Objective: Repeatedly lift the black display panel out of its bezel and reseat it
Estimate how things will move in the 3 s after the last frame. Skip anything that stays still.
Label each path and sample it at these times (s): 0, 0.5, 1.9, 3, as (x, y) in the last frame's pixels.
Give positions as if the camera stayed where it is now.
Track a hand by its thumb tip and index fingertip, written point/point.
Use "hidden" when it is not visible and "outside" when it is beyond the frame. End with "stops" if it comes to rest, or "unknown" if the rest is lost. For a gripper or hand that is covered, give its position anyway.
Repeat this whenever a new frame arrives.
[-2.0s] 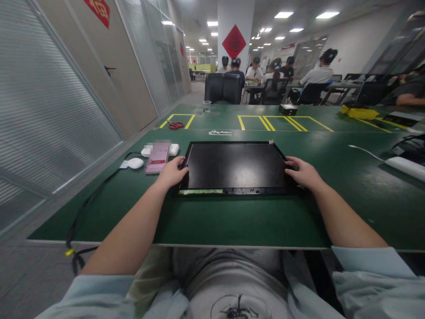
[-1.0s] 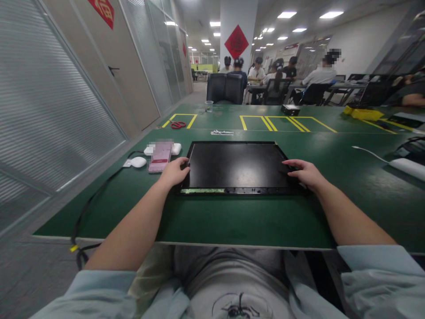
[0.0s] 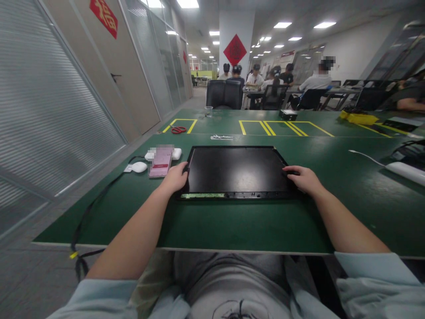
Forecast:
black display panel: (236, 168) (236, 167) (236, 167) (240, 158)
left hand: (186, 172)/(188, 163) (186, 170)/(189, 155) (195, 162)/(192, 166) (195, 164)/(190, 157)
right hand: (287, 176)/(282, 171) (287, 177)/(281, 172) (288, 176)/(281, 172) (290, 167)/(291, 165)

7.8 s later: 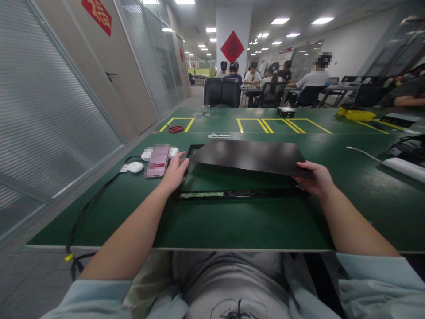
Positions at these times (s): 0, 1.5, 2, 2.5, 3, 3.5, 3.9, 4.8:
black display panel: (251, 157) (240, 156) (235, 149) (239, 144) (238, 152) (238, 153) stops
left hand: (188, 159)/(186, 153) (178, 158)/(185, 151) (177, 154)/(181, 145) (186, 158)/(186, 144) (190, 162)/(191, 150) (191, 163)/(191, 151) (191, 164)/(190, 154) (190, 170)/(187, 156)
right hand: (293, 165)/(295, 157) (301, 164)/(301, 156) (293, 166)/(294, 151) (292, 167)/(296, 152) (289, 170)/(291, 157) (286, 171)/(290, 158) stops

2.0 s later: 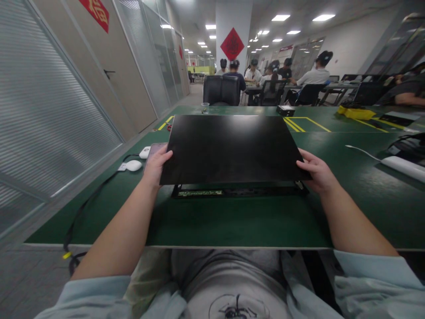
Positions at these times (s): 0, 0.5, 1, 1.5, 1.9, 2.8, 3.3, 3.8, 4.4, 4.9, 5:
black display panel: (234, 147) (238, 142) (237, 150) (237, 151) (237, 153) (237, 154) (237, 152) (237, 154) (237, 155) (232, 158) (228, 158)
left hand: (175, 152)/(179, 143) (184, 156)/(184, 142) (189, 160)/(189, 148) (189, 161)/(189, 149) (190, 162)/(189, 153) (189, 169)/(186, 154) (188, 169)/(182, 154) (189, 169)/(183, 156) (189, 169)/(185, 157) (187, 165)/(185, 153) (182, 161)/(181, 149)
right hand: (292, 164)/(293, 149) (291, 166)/(296, 150) (288, 169)/(290, 155) (285, 169)/(289, 156) (284, 169)/(289, 157) (283, 169)/(288, 158) (283, 169)/(288, 157) (282, 170)/(288, 158) (283, 169)/(288, 159) (279, 170)/(281, 162) (278, 171)/(279, 164)

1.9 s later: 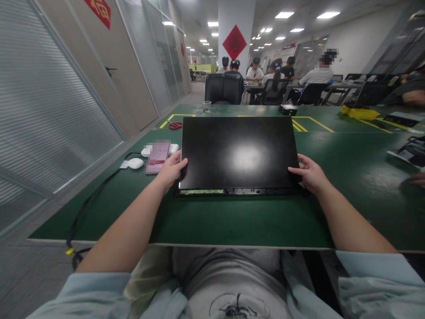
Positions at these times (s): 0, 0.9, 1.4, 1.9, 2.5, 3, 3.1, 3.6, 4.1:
black display panel: (239, 152) (238, 153) (239, 151) (238, 153) (238, 154) (234, 157) (230, 157) (232, 159) (233, 161)
right hand: (286, 169)/(291, 157) (285, 169)/(290, 157) (285, 169)/(290, 157) (284, 170)/(290, 158) (285, 169)/(290, 159) (280, 169)/(283, 161) (280, 171)/(281, 163) (281, 171)/(281, 163) (281, 172)/(283, 166)

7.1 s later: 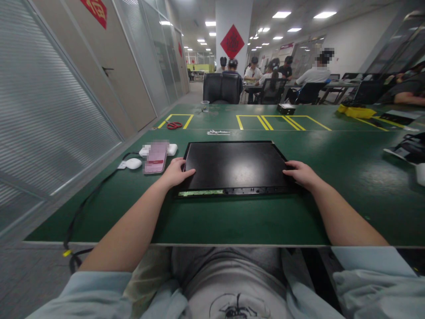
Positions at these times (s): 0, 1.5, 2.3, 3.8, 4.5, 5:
right hand: (281, 171)/(281, 165) (281, 172)/(281, 164) (280, 172)/(281, 163) (283, 184)/(280, 162) (287, 185)/(279, 164) (288, 186)/(278, 162)

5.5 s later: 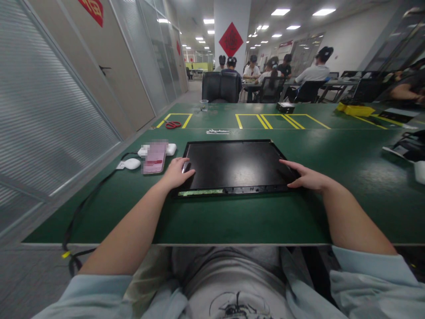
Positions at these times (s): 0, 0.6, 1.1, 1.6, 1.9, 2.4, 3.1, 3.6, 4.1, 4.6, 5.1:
left hand: (193, 171)/(190, 160) (193, 171)/(189, 160) (193, 171)/(190, 161) (191, 168)/(186, 159) (184, 168)/(182, 155) (185, 169)/(186, 152) (184, 162)/(179, 150) (188, 158)/(179, 152) (188, 156)/(188, 150) (189, 157)/(192, 149) (190, 161)/(191, 149)
right hand: (287, 184)/(278, 161) (288, 183)/(279, 162) (288, 184)/(280, 162) (280, 176)/(279, 160) (280, 169)/(280, 160) stops

